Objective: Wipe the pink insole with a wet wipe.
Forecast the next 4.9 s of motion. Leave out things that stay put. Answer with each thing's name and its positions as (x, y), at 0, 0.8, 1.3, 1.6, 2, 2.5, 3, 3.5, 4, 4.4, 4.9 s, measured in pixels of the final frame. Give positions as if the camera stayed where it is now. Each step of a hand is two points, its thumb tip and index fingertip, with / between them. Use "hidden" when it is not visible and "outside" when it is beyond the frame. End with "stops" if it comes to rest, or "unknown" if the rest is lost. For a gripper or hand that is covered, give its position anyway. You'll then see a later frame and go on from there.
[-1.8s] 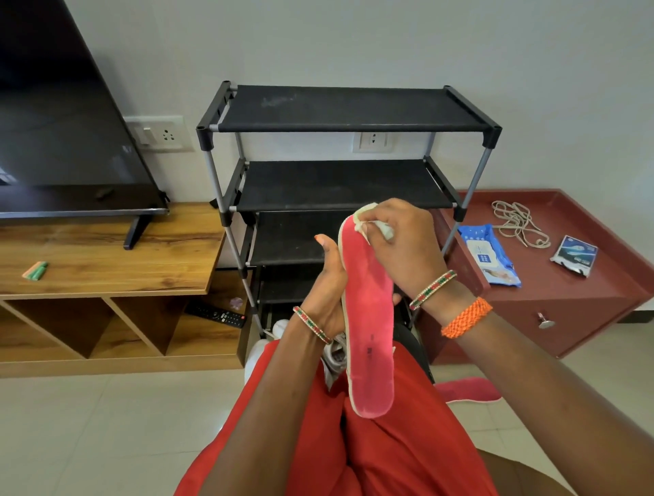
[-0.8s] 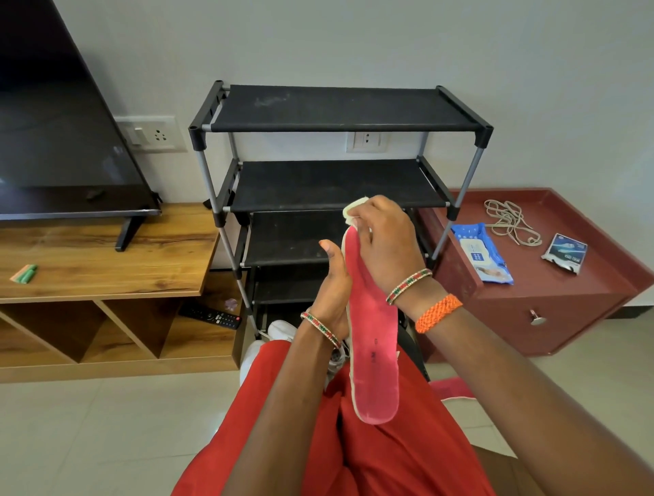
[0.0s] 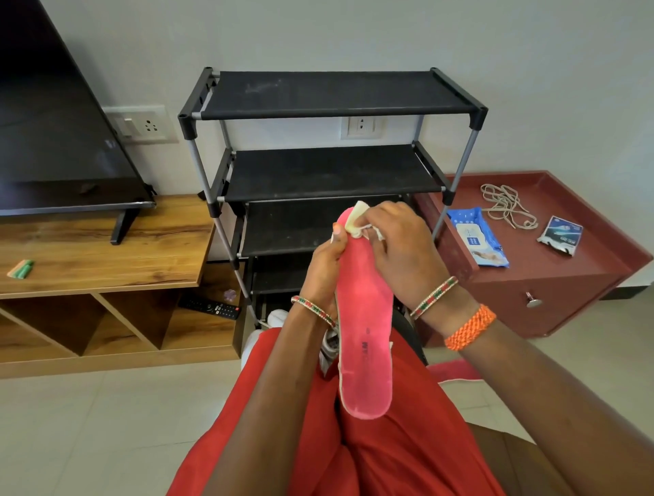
pink insole: (364, 310) (350, 304) (366, 284) (351, 289) (362, 297) (358, 295) (355, 295) (353, 300) (346, 303) (334, 295) (333, 275)
white wet wipe: (359, 220) (355, 261) (364, 235) (354, 248) (363, 247) (362, 234) (368, 214) (366, 231) (368, 235) (340, 283) (330, 280)
left hand: (339, 225)/(366, 236) (317, 216)/(341, 241) (330, 221)/(356, 226) (322, 246)/(377, 249) (322, 238)/(379, 250) (323, 239)/(382, 253) (320, 240)/(378, 255) (319, 243)/(376, 263) (324, 244)/(373, 266) (314, 234)/(360, 255) (331, 226)/(349, 250)
right hand: (372, 231)/(359, 229) (373, 276)/(356, 273) (366, 239)/(363, 231) (357, 260)/(350, 253) (356, 255)/(364, 252) (364, 243)/(361, 239) (373, 223)/(366, 221) (376, 239)/(368, 237) (381, 243)/(363, 237) (347, 288)/(337, 291) (340, 285)/(329, 284)

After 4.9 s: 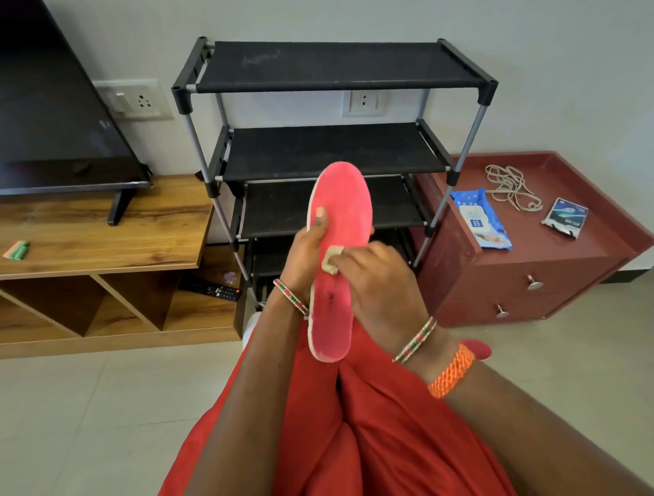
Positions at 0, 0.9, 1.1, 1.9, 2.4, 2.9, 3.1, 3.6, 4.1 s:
pink insole: (335, 256) (330, 248) (323, 239) (328, 270) (334, 270) (333, 270) (338, 263) (347, 281) (351, 275)
white wet wipe: (332, 260) (338, 239) (332, 248) (354, 267) (349, 249) (369, 233) (374, 229) (380, 202) (366, 239)
left hand: (333, 205)/(351, 230) (313, 195)/(335, 215) (302, 190)/(323, 209) (316, 217)/(332, 238) (325, 218)/(338, 242) (330, 221)/(354, 238) (334, 213)/(357, 234) (357, 230)/(375, 257) (346, 225)/(361, 250)
right hand: (342, 265)/(331, 264) (358, 248)/(340, 242) (345, 257)/(331, 255) (352, 269)/(346, 265) (347, 249)/(344, 247) (374, 233)/(363, 229) (387, 236)/(366, 229) (384, 200)/(371, 197) (367, 238)/(356, 236)

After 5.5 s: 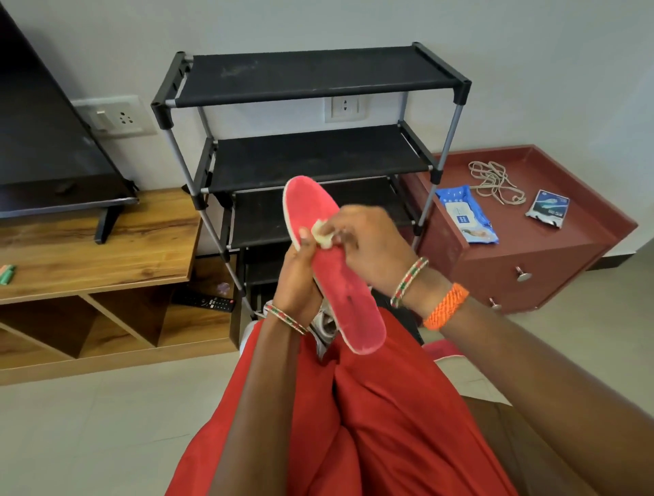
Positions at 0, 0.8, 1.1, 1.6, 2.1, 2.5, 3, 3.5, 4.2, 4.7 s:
pink insole: (333, 268) (294, 253) (287, 250) (289, 251) (292, 249) (283, 254) (319, 302) (289, 273) (315, 219) (308, 231)
white wet wipe: (324, 233) (326, 275) (315, 271) (320, 275) (319, 277) (315, 285) (306, 230) (310, 293) (325, 244) (368, 242)
left hand: (307, 227)/(336, 230) (273, 239)/(321, 231) (266, 243)/(317, 230) (266, 243)/(320, 238) (275, 247)/(327, 243) (260, 245)/(308, 240) (277, 240)/(324, 233) (257, 244)/(291, 241) (310, 243)/(354, 234) (313, 229)/(331, 222)
right hand: (342, 236)/(320, 235) (324, 310)/(313, 280) (303, 326)/(300, 276) (303, 318)/(303, 276) (303, 315)/(300, 273) (300, 331)/(296, 281) (292, 271)/(290, 228) (333, 337)/(307, 304) (300, 288)/(310, 241) (365, 230)/(360, 237)

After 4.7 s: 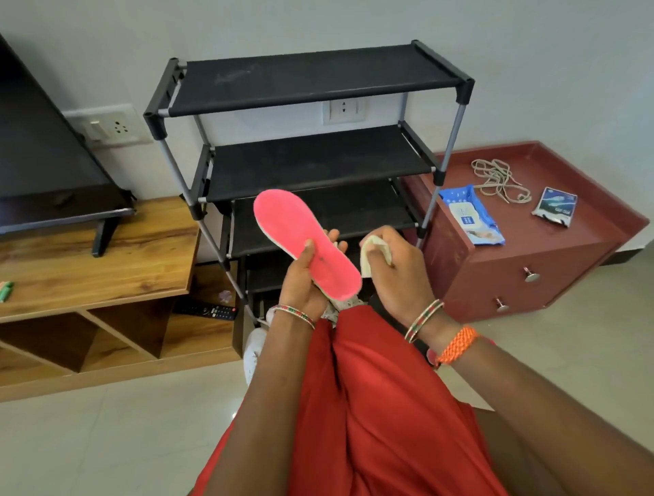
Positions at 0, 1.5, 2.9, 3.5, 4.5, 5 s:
pink insole: (310, 243) (469, 367) stops
white wet wipe: (372, 253) (468, 383) (494, 303) (487, 252) (478, 235) (477, 235)
left hand: (314, 239)/(333, 231) (451, 331)/(456, 324) (454, 275)/(468, 261) (464, 255)/(469, 222) (461, 253)/(466, 222) (469, 250)/(468, 222)
right hand: (369, 240)/(364, 248) (454, 376)/(457, 376) (500, 315)/(501, 304) (486, 247)/(478, 242) (477, 248)/(473, 245) (470, 248)/(473, 242)

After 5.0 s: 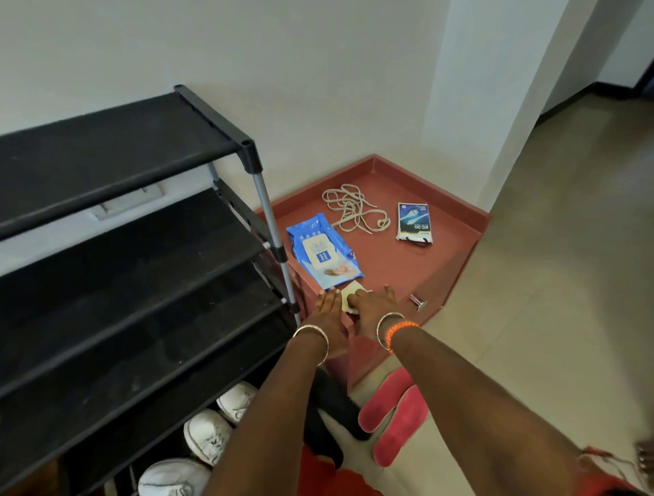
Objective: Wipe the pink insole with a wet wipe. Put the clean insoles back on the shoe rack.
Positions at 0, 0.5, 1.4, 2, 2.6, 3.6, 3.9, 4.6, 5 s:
black insole with a worn spot: (321, 435) (321, 435) (321, 435) (321, 435) (321, 435) (298, 411) (300, 390) (234, 414) outside
left hand: (347, 326)/(335, 287) (338, 245)/(335, 226) (333, 254)/(317, 227) (311, 356)/(294, 314) (263, 398)/(247, 380) (270, 420)/(265, 401) (262, 415)/(260, 404) (201, 444)/(208, 442) outside
right hand: (349, 317)/(350, 305) (371, 247)/(368, 244) (356, 228)/(347, 227) (349, 297)/(345, 297) (303, 404)/(298, 399) (309, 424)/(322, 395) (316, 400)/(324, 381) (255, 400)/(254, 391) (34, 447)/(27, 415)

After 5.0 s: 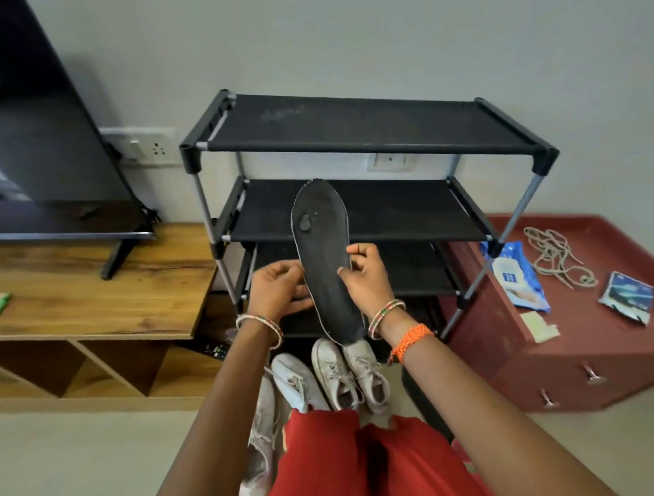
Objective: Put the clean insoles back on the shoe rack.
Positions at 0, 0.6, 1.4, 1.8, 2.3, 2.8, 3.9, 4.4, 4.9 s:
black insole with a worn spot: (327, 261) (269, 212) (265, 205) stops
plain black insole: (424, 404) (424, 404) (424, 404) (424, 404) (422, 395) (426, 370) (340, 243) (314, 206) (321, 203)
left hand: (300, 267)/(310, 269) (241, 217)/(246, 218) (371, 310)/(377, 289) (413, 368)/(414, 359) (400, 382)/(407, 378) (407, 360)/(411, 357) (325, 266)/(331, 266) (295, 212)/(301, 212) (298, 215)/(305, 217)
right hand: (339, 270)/(345, 252) (271, 218)/(284, 216) (399, 325)/(396, 306) (443, 409)/(450, 401) (439, 430)/(452, 423) (445, 389)/(448, 392) (364, 270)/(360, 266) (332, 216)/(334, 224) (336, 214)/(334, 222)

